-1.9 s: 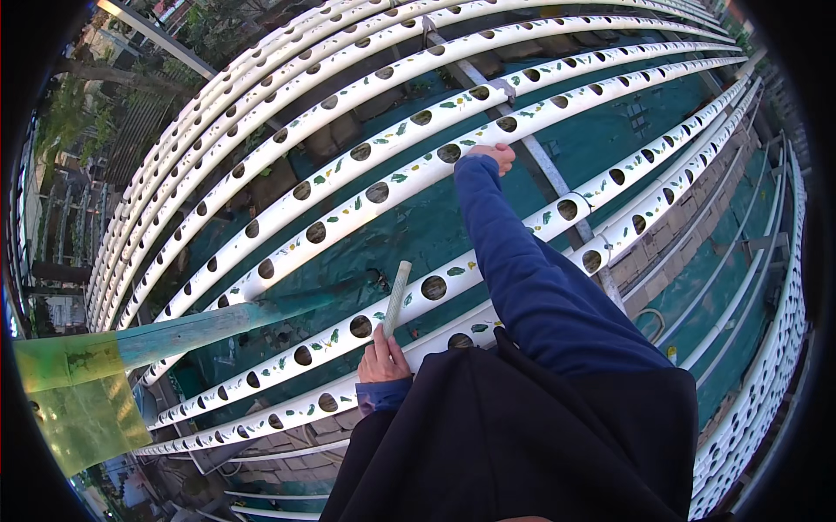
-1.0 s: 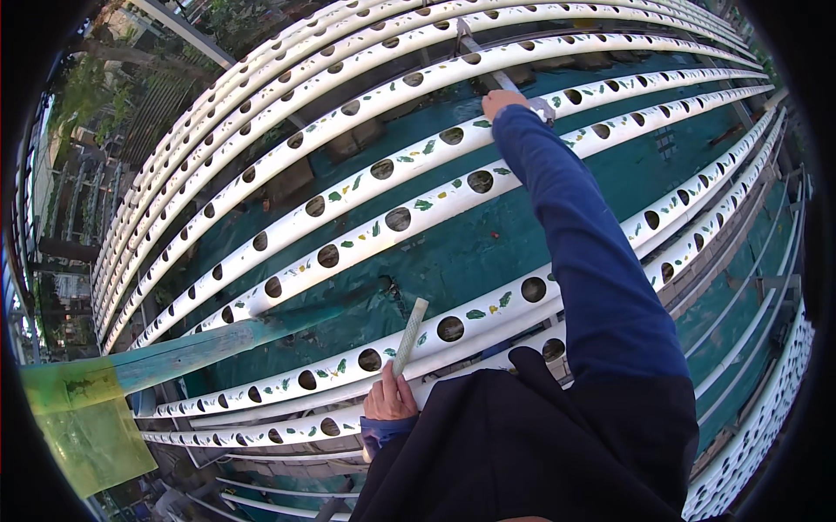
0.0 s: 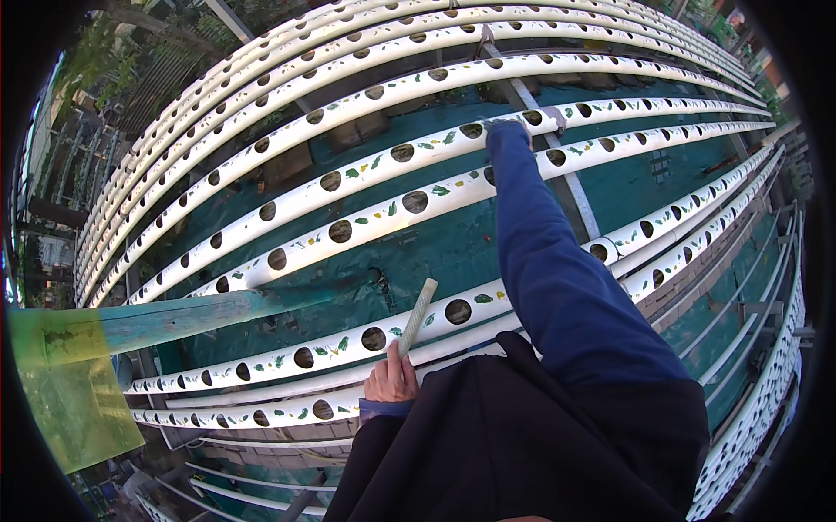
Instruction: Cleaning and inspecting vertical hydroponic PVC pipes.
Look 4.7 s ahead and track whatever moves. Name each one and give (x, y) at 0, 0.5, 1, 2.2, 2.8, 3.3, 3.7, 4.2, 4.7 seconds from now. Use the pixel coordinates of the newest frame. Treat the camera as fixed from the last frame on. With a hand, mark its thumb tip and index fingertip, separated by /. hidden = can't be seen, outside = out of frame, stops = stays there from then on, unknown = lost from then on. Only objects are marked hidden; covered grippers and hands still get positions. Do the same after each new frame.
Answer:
pale braided water hose: (415, 321) (417, 321) (419, 319) (424, 316) (423, 317) (419, 319) (422, 324) (352, 336) (224, 364)
blue-grey scrubbing cloth: (502, 123) (451, 135) (421, 112) (416, 156) hidden hidden hidden (396, 170) hidden
left hand: (404, 359)/(394, 340) (408, 356)/(394, 340) (410, 355)/(395, 339) (407, 361)/(401, 341) (412, 356)/(400, 339) (416, 355)/(402, 339) (424, 352)/(406, 336) (355, 363)/(341, 351) (239, 391)/(228, 385)
right hand: (499, 119)/(509, 121) (440, 111)/(449, 110) (425, 110)/(426, 103) (432, 165)/(419, 168) (345, 197)/(326, 209) (323, 166)/(325, 165) (279, 195)/(287, 189) (371, 152)/(368, 151) (278, 220)/(254, 225)

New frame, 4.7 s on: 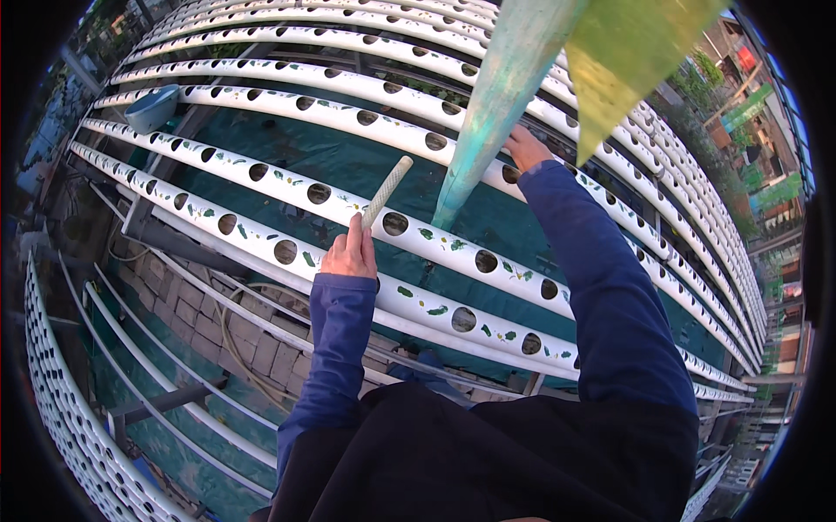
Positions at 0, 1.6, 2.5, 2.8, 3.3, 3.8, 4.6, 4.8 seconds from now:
pale braided water hose: (383, 196) (397, 210) (277, 159) (281, 160) (276, 160) (280, 159) (292, 167) (291, 165)
blue-grey scrubbing cloth: hidden hidden (414, 96) (405, 93) (386, 87) (365, 81) (359, 80) (373, 86)
left hand: (365, 234)/(353, 218) (374, 246)/(366, 223) (258, 188)/(253, 169) (259, 191)/(254, 172) (257, 189)/(254, 172) (258, 187)/(255, 173) (267, 198)/(264, 176) (264, 195)/(265, 175)
right hand: (510, 150)/(493, 134) (511, 159)/(517, 147) (412, 90)/(415, 88) (416, 99)/(419, 100) (363, 80)/(363, 81) (359, 99)/(359, 93) (370, 74)/(375, 77) (424, 91)/(432, 95)

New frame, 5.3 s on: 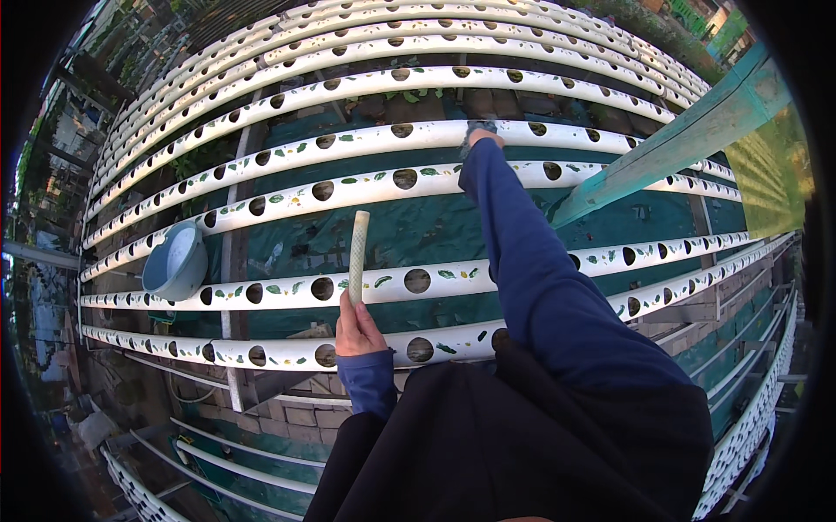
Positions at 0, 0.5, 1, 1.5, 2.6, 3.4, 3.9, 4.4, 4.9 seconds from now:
pale braided water hose: (357, 260) (328, 281) (331, 283) (324, 285) (342, 285) (296, 278) (301, 278) (294, 276) (295, 275)
blue-grey scrubbing cloth: (475, 132) (508, 130) (449, 110) (387, 96) (329, 149) (291, 125) (243, 146) (264, 173) (198, 203)
left hand: (360, 305)/(349, 289) (325, 327)/(312, 311) (331, 328)/(315, 312) (327, 328)/(311, 312) (341, 333)/(323, 314) (300, 324)/(281, 310) (310, 323)/(286, 308) (302, 320)/(284, 305) (303, 315)/(291, 300)
right hand: (466, 127)/(467, 122) (439, 128)/(435, 126) (404, 116)/(393, 114) (399, 98)/(399, 86) (351, 158)/(340, 165) (273, 134)/(282, 133) (246, 154)/(245, 152) (271, 174)/(269, 178) (199, 212)/(197, 207)

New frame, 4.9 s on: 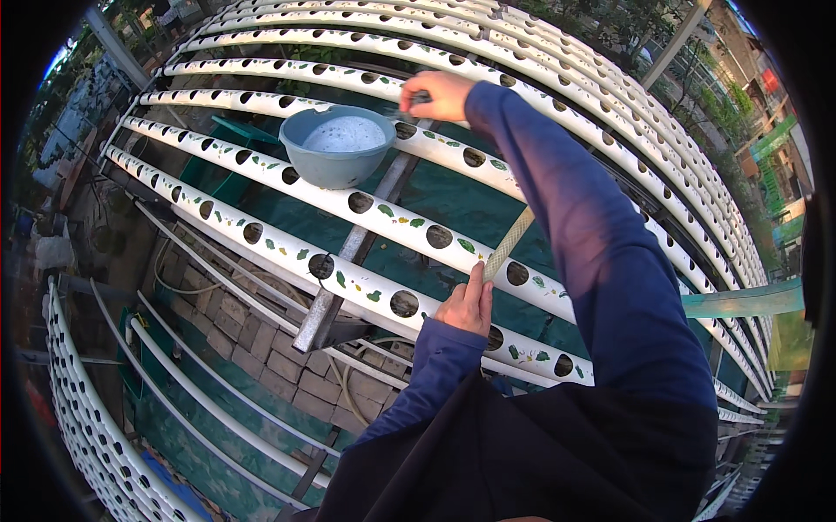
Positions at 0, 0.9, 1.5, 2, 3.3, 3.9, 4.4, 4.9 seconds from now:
pale braided water hose: (506, 245) (508, 217) (539, 264) (653, 349) (654, 352) (644, 373) (632, 405) (630, 418)
blue-grey scrubbing cloth: (410, 104) (578, 254) (648, 350) (648, 350) (648, 350) (648, 350) (666, 361) (680, 370)
blue plastic basin: (337, 145) (346, 135) (651, 334) (686, 342) (691, 322) (669, 365) (681, 375) (681, 375)
left hand: (487, 286)/(480, 265) (471, 288)/(466, 267) (517, 303)/(509, 283) (635, 374)/(638, 358) (640, 374)/(642, 358) (626, 401)/(628, 384) (612, 430)/(617, 413) (606, 441)/(613, 425)
right hand: (417, 114)/(412, 108) (390, 153)/(385, 156) (670, 364)/(662, 347) (696, 367)/(692, 356) (694, 342)/(689, 337) (679, 381)/(676, 369) (670, 372)/(684, 350) (676, 351)/(677, 340)

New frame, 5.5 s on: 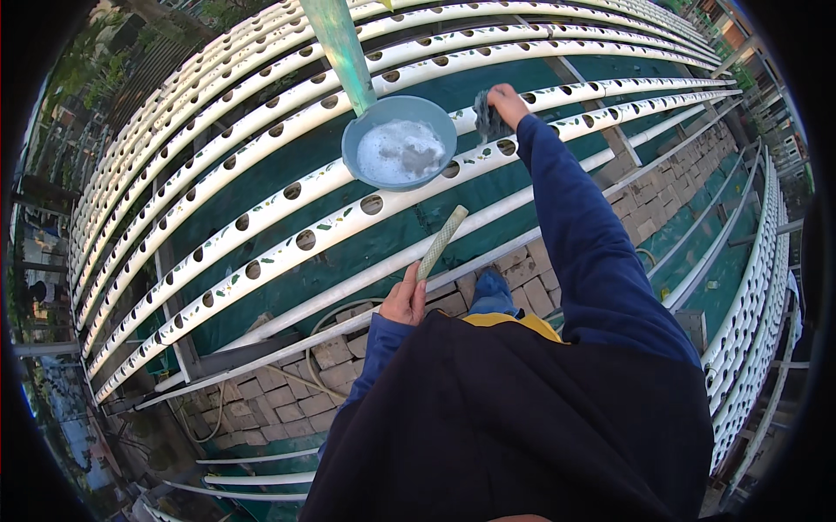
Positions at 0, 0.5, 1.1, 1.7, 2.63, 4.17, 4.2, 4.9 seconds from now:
pale braided water hose: (439, 245) (475, 229) (487, 203) (532, 182) (545, 169) (627, 108) (628, 104) (615, 114)
blue-grey scrubbing cloth: (489, 117) (507, 119) (525, 121) (556, 135) hidden hidden hidden (623, 114)
left hand: (420, 286)/(412, 263) (467, 263)/(458, 243) (478, 235)/(470, 217) (522, 212)/(515, 194) (538, 192)/(531, 175) (625, 124)/(616, 114) (626, 121)/(617, 111) (615, 127)/(605, 122)
right hand: (473, 98)/(475, 94) (451, 159)/(448, 160) (505, 144)/(503, 136) (548, 149)/(550, 150) (580, 133)/(569, 121) (595, 103)/(596, 103) (599, 103)/(599, 103) (617, 129)/(617, 130)

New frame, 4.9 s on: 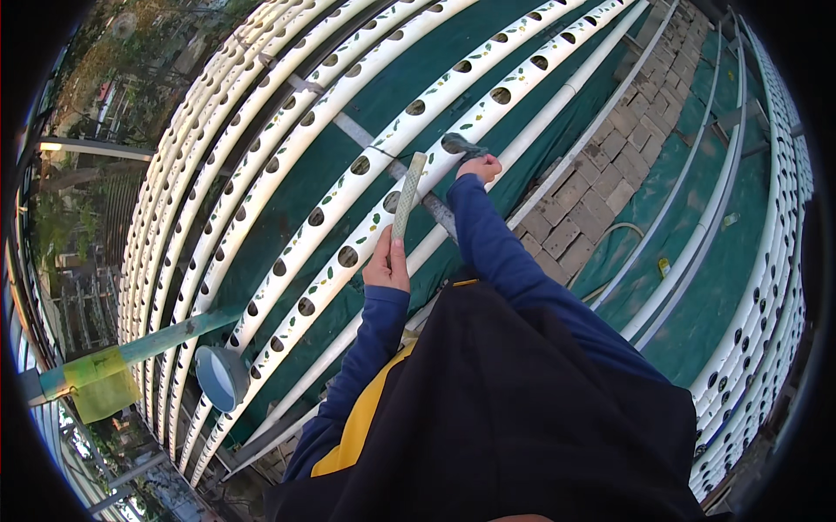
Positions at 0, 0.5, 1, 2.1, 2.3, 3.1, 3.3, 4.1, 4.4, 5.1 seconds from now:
pale braided water hose: (406, 198) (413, 224) (432, 204) (457, 150) (469, 154) (476, 167) (494, 152) (519, 168) (501, 157) (466, 189)
blue-grey scrubbing cloth: (461, 146) (467, 162) hidden (484, 138) (532, 84) hidden hidden hidden hidden hidden
left hand: (396, 242)/(390, 228) (397, 264)/(392, 248) (417, 245)/(412, 229) (456, 185)/(443, 176) (465, 188)/(452, 179) (467, 202)/(457, 188) (482, 188)/(473, 175) (511, 186)/(498, 184) (500, 179)/(484, 164) (467, 202)/(457, 195)
right hand: (477, 154)/(483, 152) (473, 137)/(459, 134) (452, 113)/(461, 113) (487, 136)/(489, 127) (531, 91)/(531, 93) (514, 97)/(499, 94) (507, 122)/(502, 124) (521, 60)/(522, 60) (537, 39)/(535, 36) (513, 61)/(517, 61)

